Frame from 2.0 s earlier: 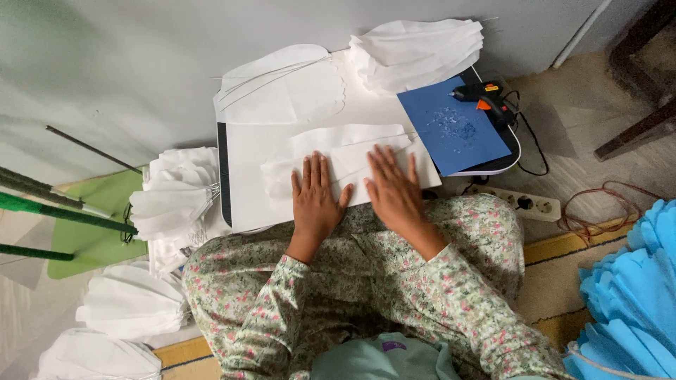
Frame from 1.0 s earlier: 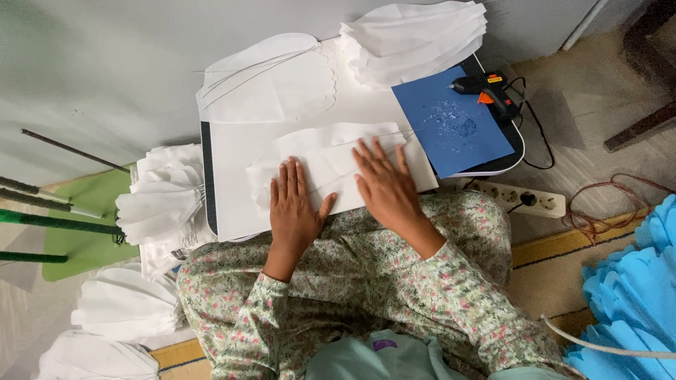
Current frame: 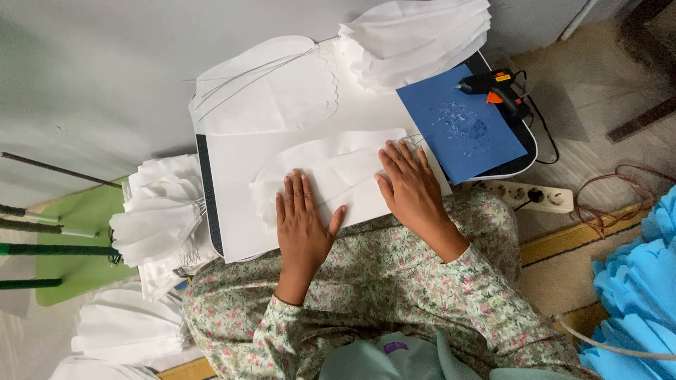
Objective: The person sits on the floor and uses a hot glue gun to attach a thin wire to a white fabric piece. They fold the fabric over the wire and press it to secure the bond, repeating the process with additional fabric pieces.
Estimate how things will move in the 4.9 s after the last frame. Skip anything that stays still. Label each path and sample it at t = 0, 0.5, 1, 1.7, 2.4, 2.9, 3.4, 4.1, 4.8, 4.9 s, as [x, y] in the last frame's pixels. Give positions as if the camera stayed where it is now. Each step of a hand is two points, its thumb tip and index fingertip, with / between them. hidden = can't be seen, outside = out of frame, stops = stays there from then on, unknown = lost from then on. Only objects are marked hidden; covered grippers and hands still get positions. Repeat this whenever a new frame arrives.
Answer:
white fabric petal with wire ribs: [335, 174] [333, 174] [326, 172] [326, 174] [327, 182] [311, 188] [320, 189] [322, 175] [323, 173] [317, 178]
left hand: [346, 207]/[305, 177] [348, 206]/[307, 175] [365, 215]/[342, 178] [363, 232]/[344, 187] [309, 230]/[271, 194] [264, 209]/[265, 193] [241, 201]/[267, 192] [274, 222]/[277, 194] [272, 230]/[280, 201] [270, 229]/[283, 205]
right hand: [377, 176]/[381, 153] [359, 168]/[355, 157] [356, 168]/[352, 164] [352, 197]/[352, 192] [378, 176]/[372, 166] [327, 184]/[321, 166] [354, 206]/[353, 209] [340, 196]/[334, 195] [332, 204]/[326, 197] [330, 185]/[314, 175]

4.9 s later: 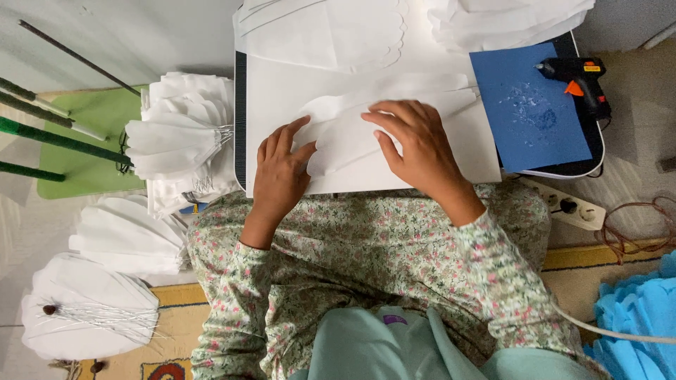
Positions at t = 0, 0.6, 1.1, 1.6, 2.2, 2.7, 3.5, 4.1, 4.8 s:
white fabric petal with wire ribs: [364, 125] [383, 144] [390, 150] [392, 153] [389, 147] [411, 157] [406, 172] [393, 184] [404, 179]
left hand: [299, 169]/[319, 146] [325, 160]/[332, 150] [329, 166]/[336, 152] [330, 167]/[337, 153] [321, 165]/[335, 151] [400, 158]/[413, 150] [443, 151]/[457, 146] [443, 164]/[457, 145] [448, 146]/[464, 137]
right hand: [380, 134]/[366, 119] [391, 190]/[377, 188] [387, 196]/[377, 197] [389, 199]/[379, 199] [426, 167]/[430, 137] [452, 172]/[436, 162] [462, 160]/[457, 157] [481, 160]/[480, 158] [478, 163]/[480, 163]

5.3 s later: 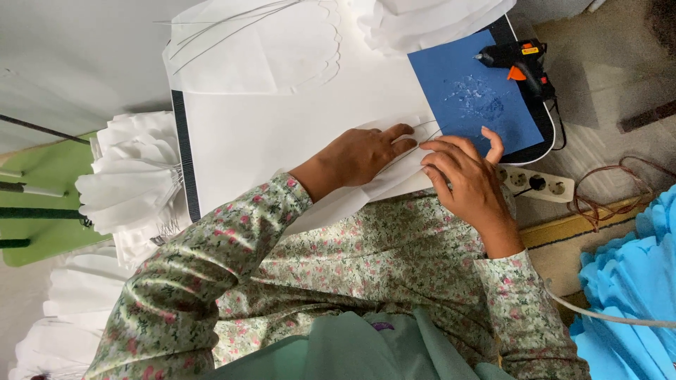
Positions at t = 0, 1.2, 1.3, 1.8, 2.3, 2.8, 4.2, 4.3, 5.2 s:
black hot glue gun: [522, 58] [522, 58] [522, 58] [522, 58] [522, 58] [534, 38] [611, 17] [570, 39] outside
left hand: [383, 154]/[410, 139] [386, 153]/[406, 141] [385, 155]/[404, 138] [382, 153]/[401, 136] [384, 151]/[401, 131] [379, 150]/[398, 131] stops
right hand: [423, 165]/[426, 165] [425, 159]/[426, 165] [427, 158]/[426, 161] [434, 156]/[427, 159] [566, 76]/[580, 68] [538, 68]/[554, 49] [586, 51]/[605, 14] [556, 60]/[572, 40] [653, 14]/outside

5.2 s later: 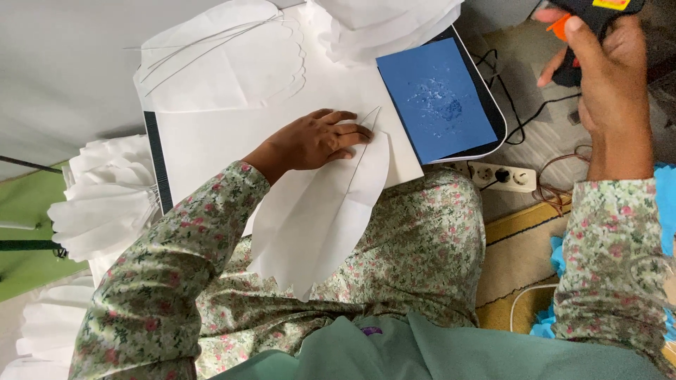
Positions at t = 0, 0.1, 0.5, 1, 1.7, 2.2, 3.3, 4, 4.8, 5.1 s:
black hot glue gun: [591, 13] [543, 27] [391, 154] [354, 182] [354, 179] [354, 176] [359, 166] [368, 152] [374, 148] [375, 143]
left hand: [353, 157]/[368, 136] [352, 157]/[368, 136] [350, 159]/[364, 142] [350, 159]/[365, 143] [351, 159]/[364, 144] [350, 153]/[363, 145] [347, 148]/[368, 143] stops
right hand: [571, 21]/outside [541, 45]/[538, 21] [411, 167]/[411, 155] [384, 191]/[388, 178] [382, 185]/[396, 176] [380, 184]/[390, 172] [388, 178]/[397, 167] [397, 162]/[406, 154] [401, 162]/[410, 151] [400, 154]/[411, 145]

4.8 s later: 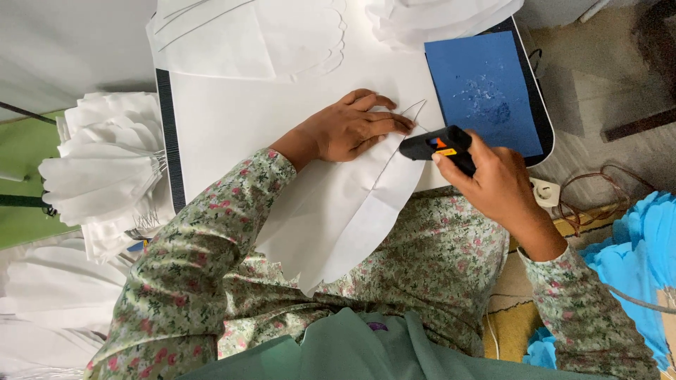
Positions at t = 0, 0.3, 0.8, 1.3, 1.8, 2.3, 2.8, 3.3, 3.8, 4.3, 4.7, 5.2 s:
black hot glue gun: [443, 145] [444, 139] [448, 136] [442, 141] [456, 125] [458, 118] [446, 131] [458, 115] [452, 121] [449, 127] [441, 134] [438, 142]
left hand: [382, 134]/[404, 132] [380, 132]/[410, 120] [379, 132]/[409, 110] [378, 132]/[411, 105] [379, 133]/[410, 93] stops
right hand: [442, 159]/[451, 149] [442, 150]/[454, 142] [446, 154]/[455, 141] [440, 155]/[449, 143] [454, 139]/[460, 133] [455, 135]/[464, 125] [447, 147]/[453, 138] [455, 128]/[462, 121] [452, 134]/[458, 125] [448, 144]/[453, 131] [441, 150]/[447, 133] [443, 157]/[443, 146]

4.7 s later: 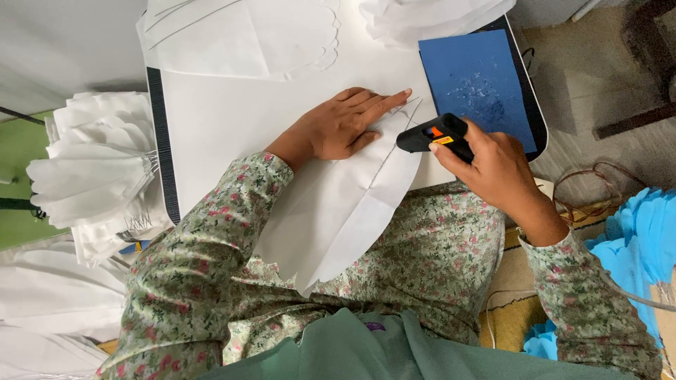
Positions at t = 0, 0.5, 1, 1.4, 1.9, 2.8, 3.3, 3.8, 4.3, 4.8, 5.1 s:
white fabric petal with wire ribs: [338, 201] [339, 200] [338, 198] [339, 198] [340, 199] [367, 179] [334, 174] [329, 179] [326, 174] [316, 176] [314, 173]
black hot glue gun: [439, 134] [436, 142] [432, 143] [415, 170] [422, 163] [557, 81] [507, 70] [519, 76] stops
left hand: [377, 135]/[405, 92] [377, 134]/[405, 91] [377, 134]/[406, 91] [379, 134]/[406, 92] [379, 133]/[406, 91] [360, 205]/[364, 152] [326, 260]/[317, 235] [275, 254]/[277, 243] [260, 232]/[264, 229] [350, 230]/[349, 206] [349, 235]/[336, 195]
right hand: [439, 150]/[445, 133] [441, 157]/[441, 146] [435, 160]/[440, 147] [416, 182]/[422, 172] [426, 174]/[428, 165] [556, 83]/[549, 85] [508, 74]/[525, 83] [432, 144]/[426, 140] [424, 161]/[420, 155] [417, 148]/[421, 158] [418, 143]/[424, 154]

